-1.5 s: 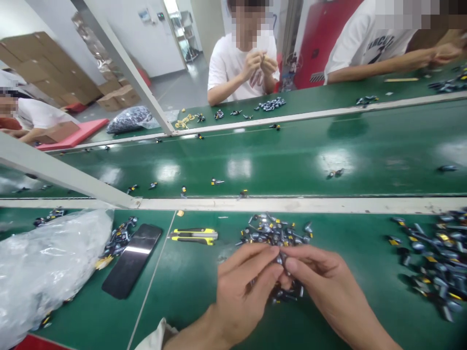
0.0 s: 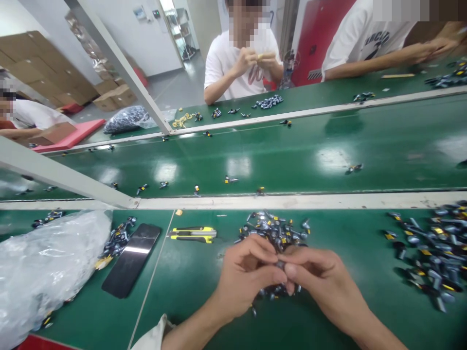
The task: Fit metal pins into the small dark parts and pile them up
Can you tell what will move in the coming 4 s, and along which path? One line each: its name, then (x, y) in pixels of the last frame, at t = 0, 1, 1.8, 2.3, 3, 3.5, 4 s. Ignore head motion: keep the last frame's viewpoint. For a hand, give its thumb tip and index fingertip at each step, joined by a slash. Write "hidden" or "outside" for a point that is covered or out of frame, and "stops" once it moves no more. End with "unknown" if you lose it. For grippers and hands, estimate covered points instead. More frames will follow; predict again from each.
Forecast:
small dark plastic part: (281, 264) (315, 176) stops
small dark part with yellow tab: (231, 179) (231, 179) (250, 177) (267, 258) (265, 248) (261, 249) (271, 247)
small dark part with yellow tab: (260, 191) (275, 192) hidden hidden hidden hidden hidden
left hand: (290, 281)/(275, 266) (283, 192)/(282, 183) (259, 179)/(258, 171) (278, 250)/(280, 230) (272, 248)/(266, 225) (271, 248)/(271, 245) (269, 255)/(282, 242)
right hand: (279, 269)/(276, 272) (322, 165)/(325, 157) (288, 217)/(280, 214) (283, 251)/(266, 240) (278, 249)/(275, 238) (278, 249)/(274, 243) (286, 248)/(281, 245)

